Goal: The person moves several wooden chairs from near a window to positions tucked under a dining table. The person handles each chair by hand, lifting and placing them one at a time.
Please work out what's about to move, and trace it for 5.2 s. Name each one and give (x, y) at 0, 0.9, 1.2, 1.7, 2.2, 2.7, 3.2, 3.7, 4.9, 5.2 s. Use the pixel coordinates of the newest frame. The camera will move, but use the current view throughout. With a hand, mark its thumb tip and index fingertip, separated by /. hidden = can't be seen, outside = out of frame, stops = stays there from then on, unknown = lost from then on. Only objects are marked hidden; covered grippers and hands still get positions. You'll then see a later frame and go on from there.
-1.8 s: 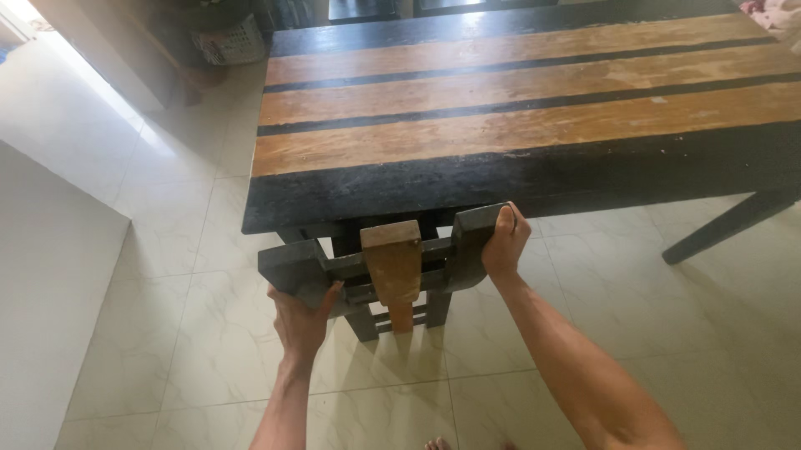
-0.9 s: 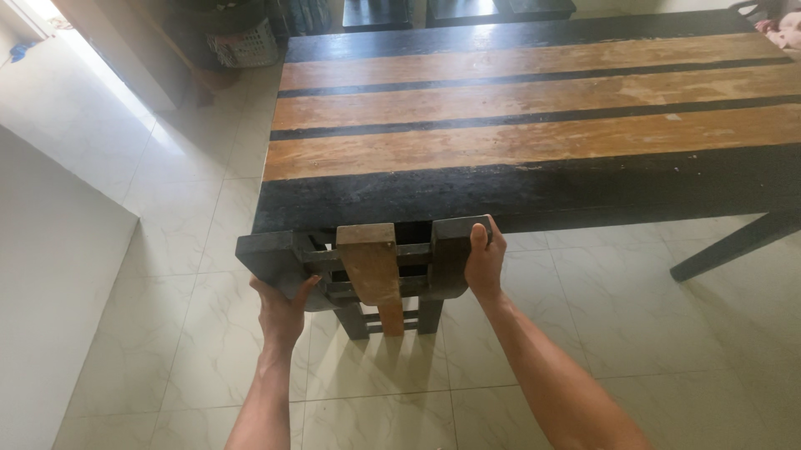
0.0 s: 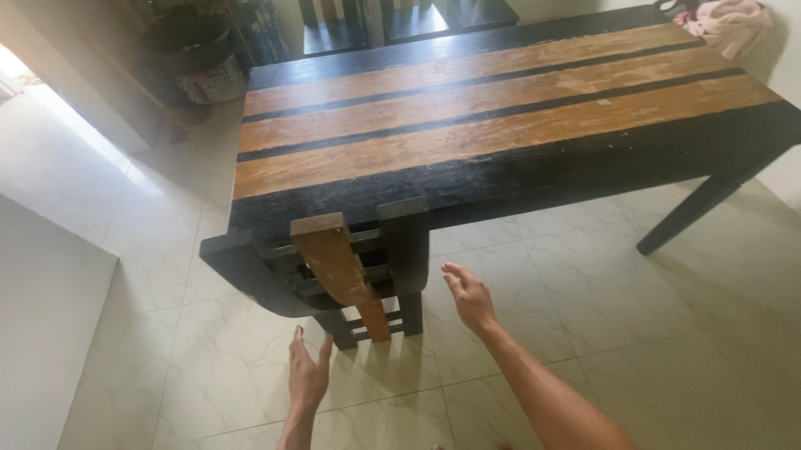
left hand: (328, 339)/(295, 328) (496, 342)/(467, 320) (580, 341)/(545, 315) (660, 292)/(622, 269) (730, 214)/(700, 192) outside/(789, 139) outside outside outside outside
right hand: (448, 274)/(446, 264) (645, 322)/(634, 311) (737, 326)/(719, 317) outside/(798, 287) outside outside outside outside outside outside

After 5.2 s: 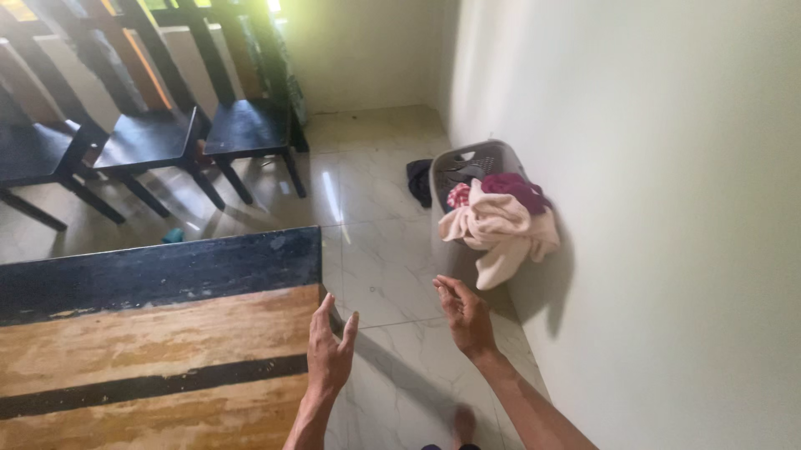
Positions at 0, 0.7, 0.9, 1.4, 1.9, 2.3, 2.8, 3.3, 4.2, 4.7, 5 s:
left hand: (354, 317)/(328, 295) (312, 189)/(288, 186) (296, 166)/(272, 166) (253, 108)/(234, 108) (240, 67)/(222, 72) (220, 39)/(200, 44) (171, 23)/(150, 28) (94, 13)/(72, 18) outside outside outside
right hand: (443, 289)/(438, 277) (367, 133)/(363, 131) (342, 107)/(338, 105) (296, 60)/(294, 60) (276, 35)/(275, 40) (249, 16)/(246, 20) outside outside outside outside outside

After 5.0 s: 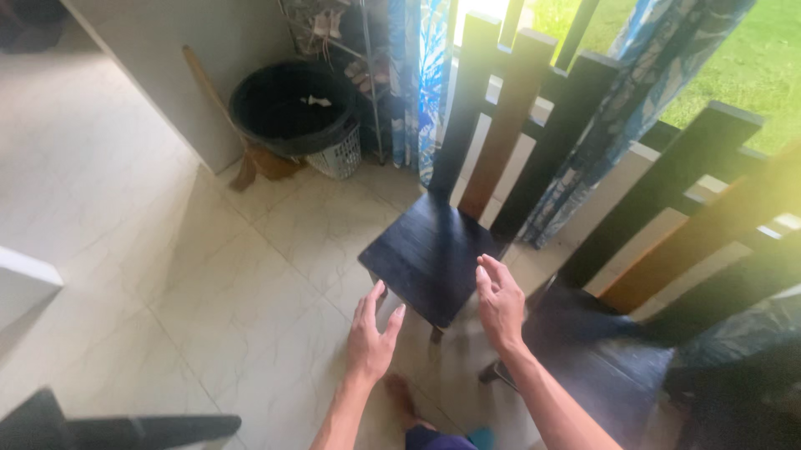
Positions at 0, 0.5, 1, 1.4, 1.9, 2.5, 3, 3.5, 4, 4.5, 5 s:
black wooden chair with brown center slat: (461, 225) (461, 225) (461, 225) (461, 225) (461, 225) (461, 225) (461, 225) (461, 225) (432, 238) (427, 233) (424, 225)
left hand: (400, 308)/(380, 282) (382, 213)/(370, 196) (368, 166)/(366, 149) (377, 133)/(378, 117) (425, 119)/(432, 103) (490, 86)/(509, 83) (510, 61)/(536, 74) (499, 67)/(531, 78) (453, 93)/(495, 97) (451, 83)/(486, 94) (442, 85)/(481, 98)
right hand: (481, 270)/(484, 256) (461, 195)/(473, 186) (462, 164)/(481, 162) (473, 146)/(493, 146) (509, 144)/(531, 147) (528, 126)/(556, 138) (486, 89)/(519, 121) (442, 81)/(464, 106) (402, 80)/(421, 105) (392, 72)/(414, 99) (365, 43)/(397, 89)

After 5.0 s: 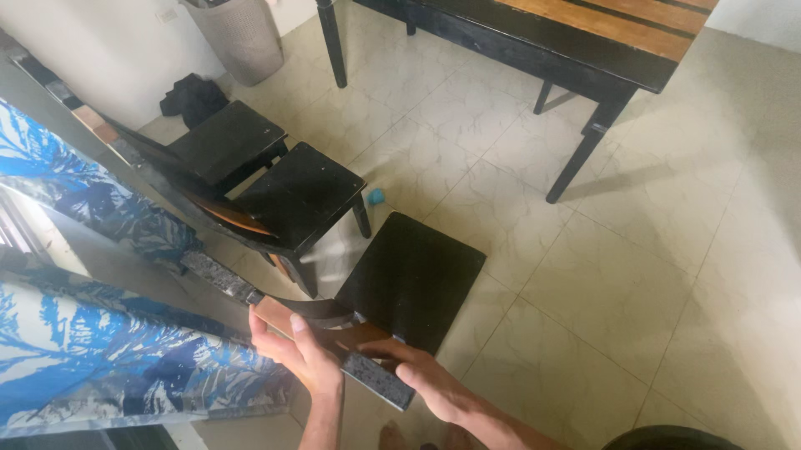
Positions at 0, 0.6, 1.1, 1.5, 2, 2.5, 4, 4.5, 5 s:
black wooden chair with brown center slat: (357, 328) (399, 328) (456, 313) (501, 293) (501, 260) (584, 246) (572, 269) (583, 270) (621, 276)
left hand: (297, 318)/(253, 312) (278, 286)/(241, 275) (370, 287)/(315, 265) (423, 294)/(378, 268) (431, 249)/(398, 214) (548, 159)/(537, 113) (509, 219)/(492, 184) (517, 219)/(494, 185) (564, 206)/(550, 177)
right hand: (401, 367)/(361, 349) (434, 396)/(442, 368) (572, 366)/(545, 358) (675, 303)/(638, 309) (674, 307)/(635, 300) (721, 373)/(677, 348) (751, 365)/(705, 354) (750, 389)/(712, 380) (772, 409)/(736, 401)

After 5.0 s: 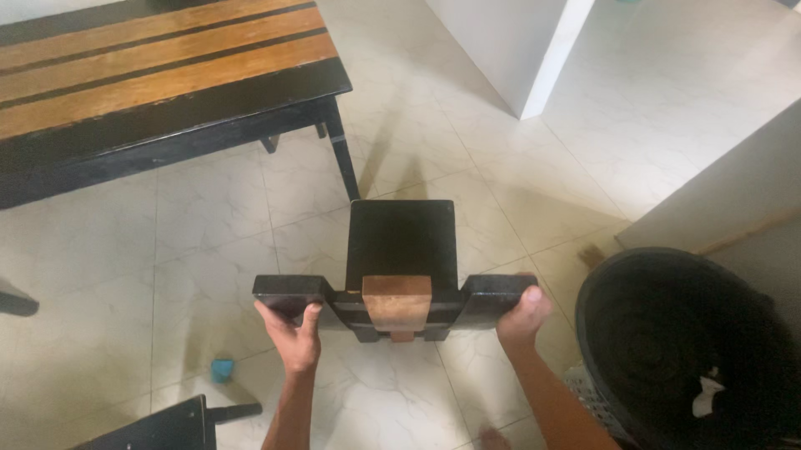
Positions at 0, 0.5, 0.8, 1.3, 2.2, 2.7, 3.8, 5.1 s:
black wooden chair with brown center slat: (400, 292) (422, 260) (438, 233) (454, 202) (486, 121) (496, 93) (485, 52) (459, 16)
left hand: (317, 304)/(284, 289) (363, 266)/(312, 242) (396, 243)/(348, 223) (399, 214)/(349, 203) (447, 122)/(407, 122) (457, 97)/(420, 97) (453, 51)/(419, 58) (446, 31)/(414, 38)
right hand: (528, 289)/(515, 292) (561, 252)/(543, 262) (582, 205)/(570, 226) (511, 221)/(554, 199) (532, 131)/(569, 112) (535, 103)/(576, 82) (518, 58)/(551, 33) (489, 15)/outside

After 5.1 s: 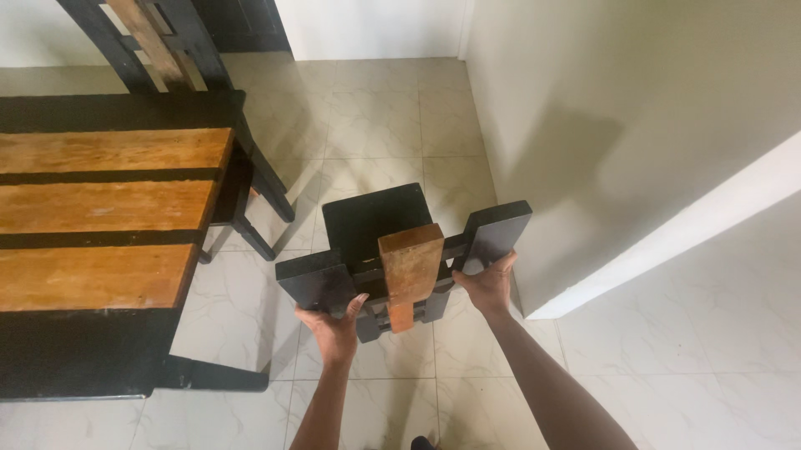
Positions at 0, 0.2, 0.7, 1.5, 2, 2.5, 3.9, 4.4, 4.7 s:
black wooden chair with brown center slat: (398, 267) (397, 240) (395, 199) (403, 168) (403, 150) (393, 124) (374, 45) (356, 11) outside
left hand: (364, 297)/(309, 293) (362, 265)/(310, 259) (377, 221)/(316, 222) (377, 184)/(329, 177) (367, 165)/(326, 158) (369, 138)/(324, 135) (349, 55)/(316, 55) (339, 30)/(310, 38) (337, 5)/(309, 12)
right hand: (453, 272)/(497, 248) (450, 245)/(494, 222) (446, 190)/(489, 164) (449, 179)/(490, 171) (441, 158)/(484, 146) (434, 129)/(470, 117) (404, 58)/(433, 47) (384, 8)/outside outside

